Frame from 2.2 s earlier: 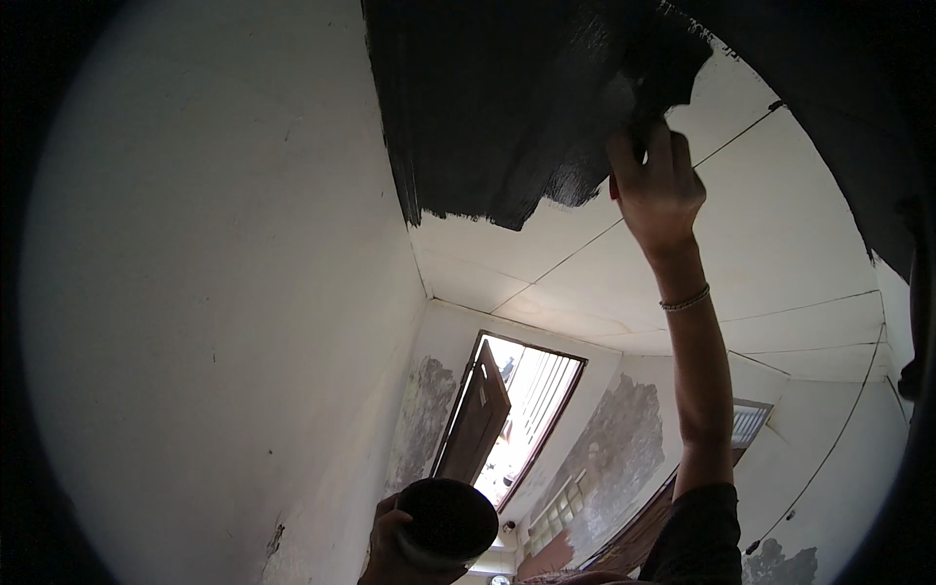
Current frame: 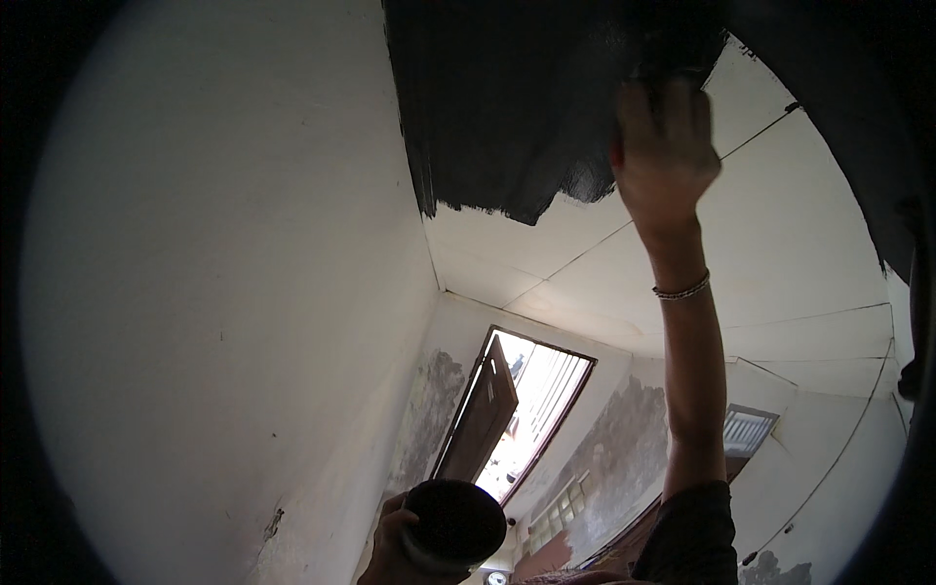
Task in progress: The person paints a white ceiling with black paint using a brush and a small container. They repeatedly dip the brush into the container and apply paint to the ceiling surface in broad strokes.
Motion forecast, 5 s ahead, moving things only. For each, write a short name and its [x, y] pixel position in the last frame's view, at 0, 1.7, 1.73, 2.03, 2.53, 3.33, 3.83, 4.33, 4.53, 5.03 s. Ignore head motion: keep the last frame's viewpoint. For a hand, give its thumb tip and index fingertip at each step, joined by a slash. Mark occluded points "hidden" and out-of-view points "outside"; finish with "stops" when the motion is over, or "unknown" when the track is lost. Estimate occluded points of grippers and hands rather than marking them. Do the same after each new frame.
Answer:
paintbrush with red-tipped handle: [661, 70] [617, 106] [626, 99] [568, 99] [563, 131] [620, 177] [693, 129] [676, 136] [596, 204] [582, 206]
small round paint container: [452, 526] [450, 529] [449, 530] [442, 529] [440, 532] [438, 532] [449, 530] [446, 531] [436, 534] [414, 528]
left hand: [463, 571]/[422, 512] [459, 574]/[416, 513] [458, 574]/[416, 513] [453, 575]/[409, 515] [448, 575]/[404, 515] [455, 577]/[413, 518] [458, 573]/[415, 514] [456, 578]/[409, 520] [449, 579]/[400, 523] [436, 574]/[382, 515]
right hand: [619, 110]/[615, 90] [583, 143]/[582, 137] [582, 133]/[581, 130] [541, 143]/[533, 122] [545, 177]/[534, 167] [616, 193]/[613, 187] [663, 167]/[669, 166] [644, 162]/[650, 157] [582, 232]/[580, 234] [574, 224]/[576, 215]

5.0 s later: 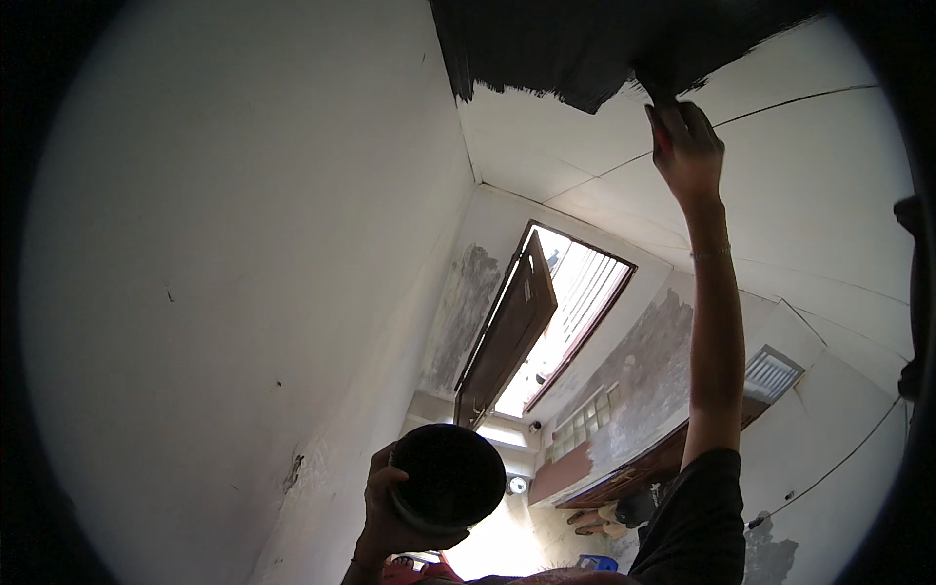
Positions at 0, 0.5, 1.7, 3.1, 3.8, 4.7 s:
paintbrush with red-tipped handle: [664, 97] [669, 115] [518, 496] [543, 482] [545, 488] [630, 477]
small round paint container: [446, 480] [453, 472] [494, 495] [517, 493] [521, 493] [545, 490]
left hand: [467, 528]/[410, 470] [474, 527]/[413, 467] [491, 518]/[469, 478] [525, 538]/[505, 498] [530, 534]/[511, 497] [549, 536]/[526, 489]
right hand: [652, 116]/[656, 106] [664, 128]/[673, 126] [510, 504]/[520, 496] [532, 479]/[545, 468] [535, 493]/[548, 481] [662, 467]/[673, 467]

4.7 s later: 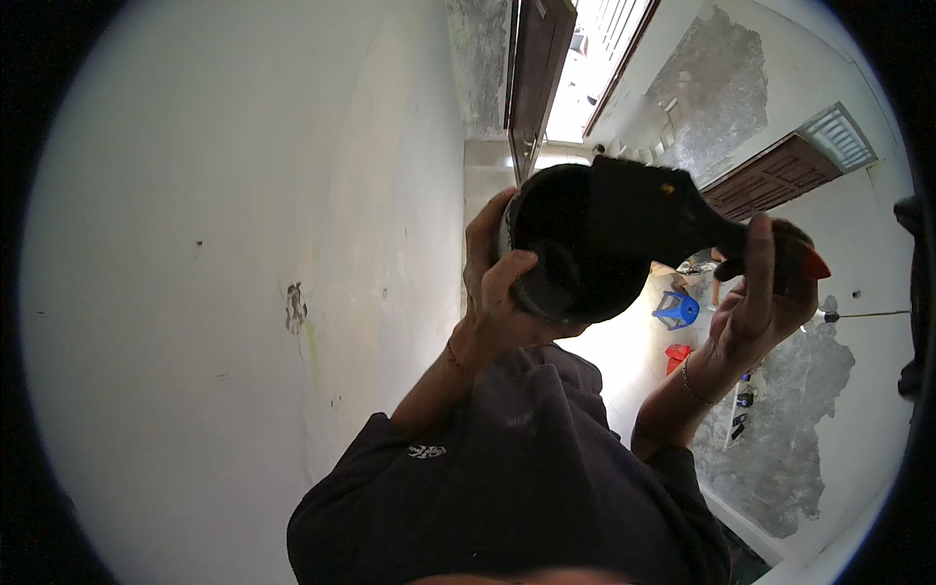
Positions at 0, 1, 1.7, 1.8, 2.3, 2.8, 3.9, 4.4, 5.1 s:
paintbrush with red-tipped handle: [702, 228] [642, 241] [658, 237] [655, 241] [664, 204] [678, 181] [652, 187] [680, 125] hidden
small round paint container: [575, 244] [542, 233] [570, 224] [570, 219] [565, 199] [563, 182] [557, 197] [516, 178] [475, 216]
left hand: [596, 312]/[536, 251] [562, 288]/[505, 241] [585, 278]/[543, 224] [586, 271]/[540, 216] [592, 263]/[542, 199] [584, 246]/[531, 173] [581, 268]/[533, 197] [552, 235]/[473, 171] [520, 269]/[430, 226]
right hand: [750, 221]/[765, 224] [677, 242]/[698, 227] [668, 234]/[686, 238] [669, 235]/[682, 237] [712, 182]/[727, 167] [698, 181]/[704, 158] [678, 163]/[691, 169] [738, 140]/[735, 139] unknown

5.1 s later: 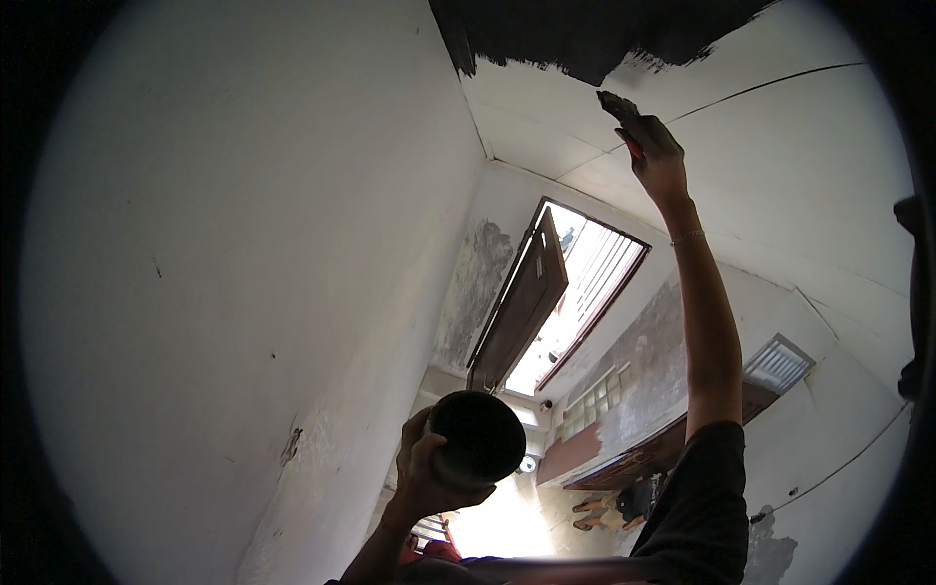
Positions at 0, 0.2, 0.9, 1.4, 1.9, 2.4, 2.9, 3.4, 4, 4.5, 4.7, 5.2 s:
paintbrush with red-tipped handle: [626, 117] [624, 100] [623, 110] [615, 112] [624, 99] [639, 88] [669, 81] [698, 73] [766, 42] [600, 121] [617, 94] [661, 67]
small round paint container: [475, 439] [468, 437] [452, 437] [450, 441] [455, 442] [458, 448] [455, 451] [457, 454] [466, 456] [460, 464] [447, 462] [455, 457]
left hand: [491, 482]/[450, 436] [488, 482]/[443, 433] [477, 484]/[424, 434] [474, 491]/[420, 440] [475, 491]/[423, 441] [477, 495]/[426, 449] [472, 496]/[419, 451] [476, 498]/[422, 453] [485, 508]/[433, 457] [479, 509]/[424, 466] [470, 507]/[413, 468] [479, 507]/[421, 464]
right hand: [622, 133]/[623, 121] [619, 111]/[616, 96] [617, 129]/[611, 115] [615, 135]/[604, 119] [626, 122]/[612, 108] [638, 102]/[628, 83] [669, 98]/[665, 80] [687, 101]/[687, 79] [755, 73]/[769, 55] [603, 139]/[592, 130] [615, 112]/[601, 98] [658, 80]/[654, 65]

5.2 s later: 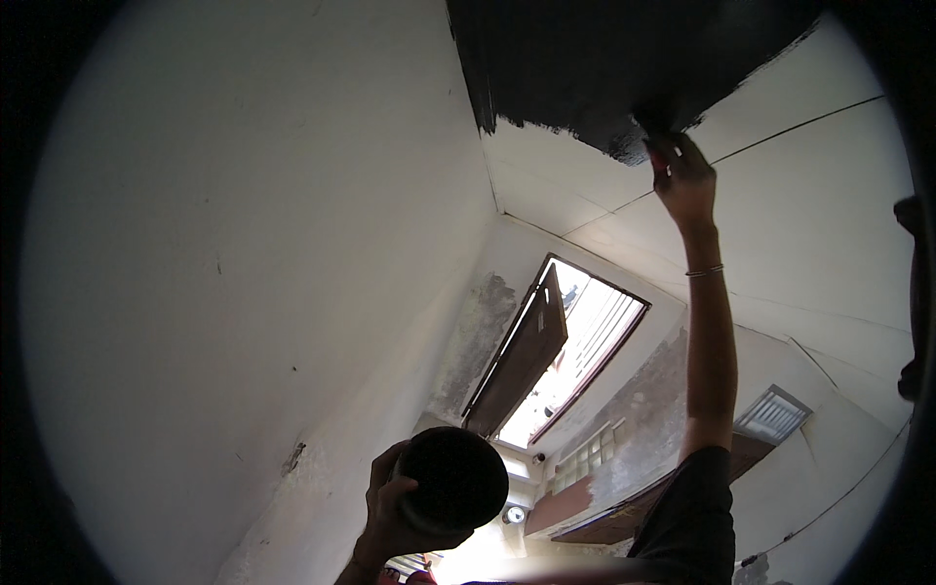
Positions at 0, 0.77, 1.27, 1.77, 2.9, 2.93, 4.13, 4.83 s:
paintbrush with red-tipped handle: [658, 136] [643, 135] outside outside [536, 131] [538, 128] [556, 473] [568, 475]
small round paint container: [452, 480] [468, 494] [454, 477] [445, 471] [441, 495] [442, 494] [512, 486] [516, 486]
left hand: [470, 530]/[421, 480] [479, 540]/[431, 490] [427, 490]/[410, 451] [396, 475]/[388, 440] [459, 545]/[407, 494] [459, 545]/[406, 493] [514, 530]/[492, 485] [522, 529]/[497, 479]
right hand: [655, 148]/[652, 134] [644, 143]/[635, 114] [744, 28]/[750, 5] outside [540, 155]/[534, 140] [542, 139]/[535, 125] [544, 464]/[553, 463] [582, 465]/[595, 459]

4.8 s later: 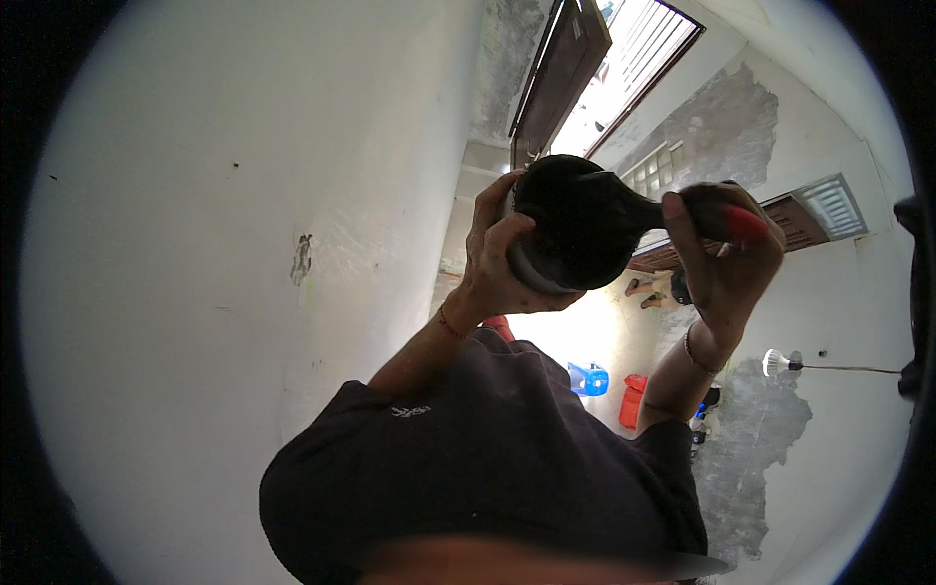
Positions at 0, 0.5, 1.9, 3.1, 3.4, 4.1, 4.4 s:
paintbrush with red-tipped handle: [643, 214] [726, 211] [729, 207] [654, 254] [657, 255] [666, 256] [666, 258]
small round paint container: [570, 224] [575, 231] [576, 243] [586, 242] [584, 244] [587, 248] [590, 250]
left hand: [584, 283]/[541, 218] [585, 292]/[551, 226] [588, 300]/[554, 240] [593, 301]/[571, 240] [592, 302]/[572, 241] stops
right hand: [664, 200]/[681, 194] [749, 207]/[783, 201] [750, 205]/[797, 183] [682, 231]/[691, 233] [681, 232]/[692, 234] [685, 239]/[694, 241] [690, 235]/[698, 235]

